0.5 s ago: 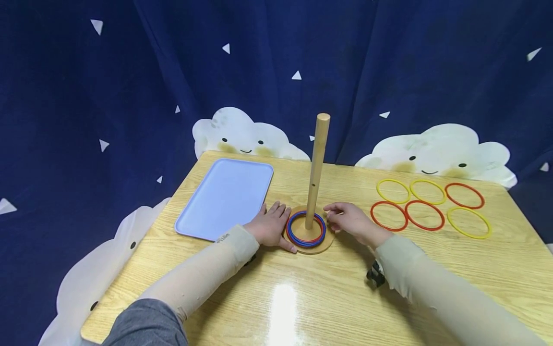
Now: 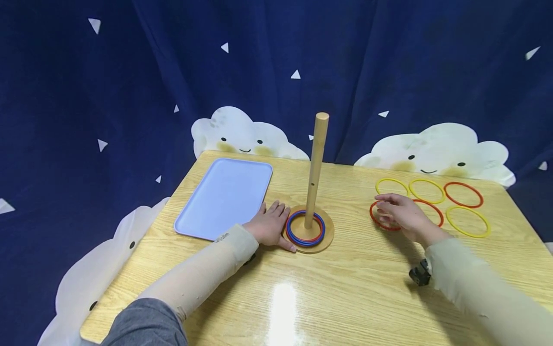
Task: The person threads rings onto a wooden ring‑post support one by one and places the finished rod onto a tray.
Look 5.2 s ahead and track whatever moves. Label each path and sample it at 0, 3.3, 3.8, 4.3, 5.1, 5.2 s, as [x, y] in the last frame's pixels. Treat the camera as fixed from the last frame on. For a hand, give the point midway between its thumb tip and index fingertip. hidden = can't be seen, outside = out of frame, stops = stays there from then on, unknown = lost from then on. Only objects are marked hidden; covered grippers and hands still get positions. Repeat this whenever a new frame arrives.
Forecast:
yellow plastic ring: [467, 222] hidden hidden hidden [400, 147] [391, 143]

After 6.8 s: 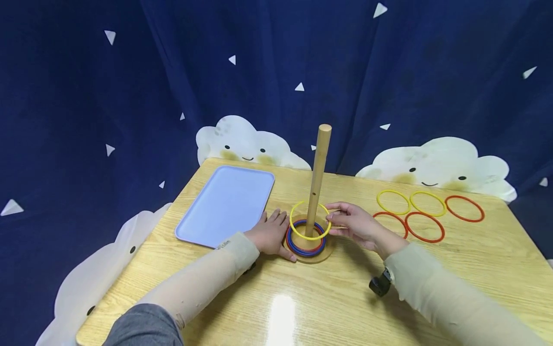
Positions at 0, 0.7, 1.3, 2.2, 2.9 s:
yellow plastic ring: [310, 220] [307, 232] stops
right hand: [328, 213] [324, 225] [324, 225] [325, 226] [372, 198]

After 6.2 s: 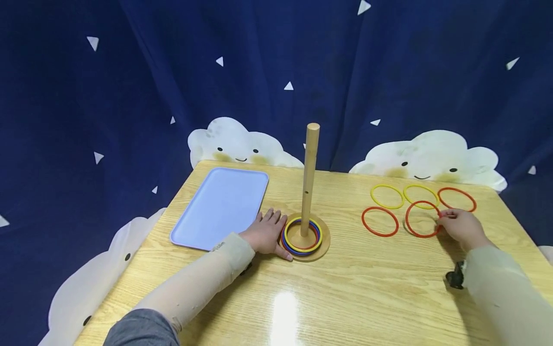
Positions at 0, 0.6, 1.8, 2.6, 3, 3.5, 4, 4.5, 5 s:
red plastic ring: hidden [392, 165] [327, 145] [307, 191] [306, 220] [304, 230] stops

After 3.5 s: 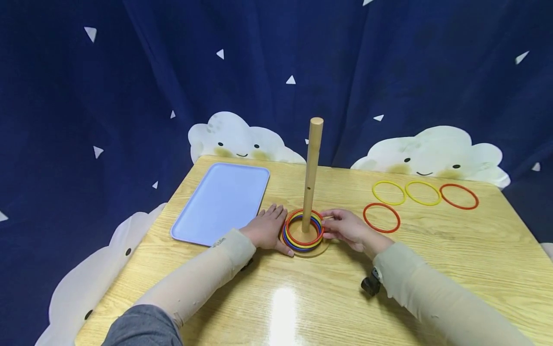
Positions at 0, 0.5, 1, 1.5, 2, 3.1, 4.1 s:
red plastic ring: [381, 218] [381, 218] [381, 218] [381, 218] [381, 218] [381, 222] [358, 107]
right hand: [322, 219] [323, 220] [358, 205] [397, 202] [406, 205] [397, 216] [384, 109]

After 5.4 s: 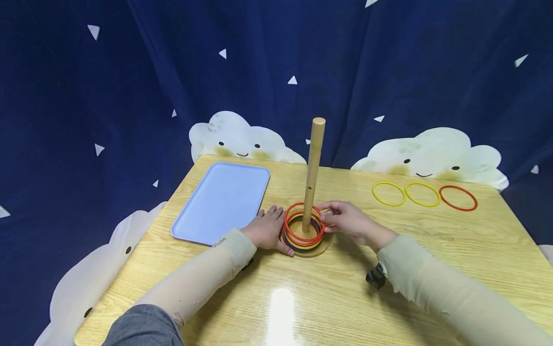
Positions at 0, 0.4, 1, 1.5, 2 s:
right hand: [322, 214] [323, 216] [322, 220] [325, 217] [366, 197]

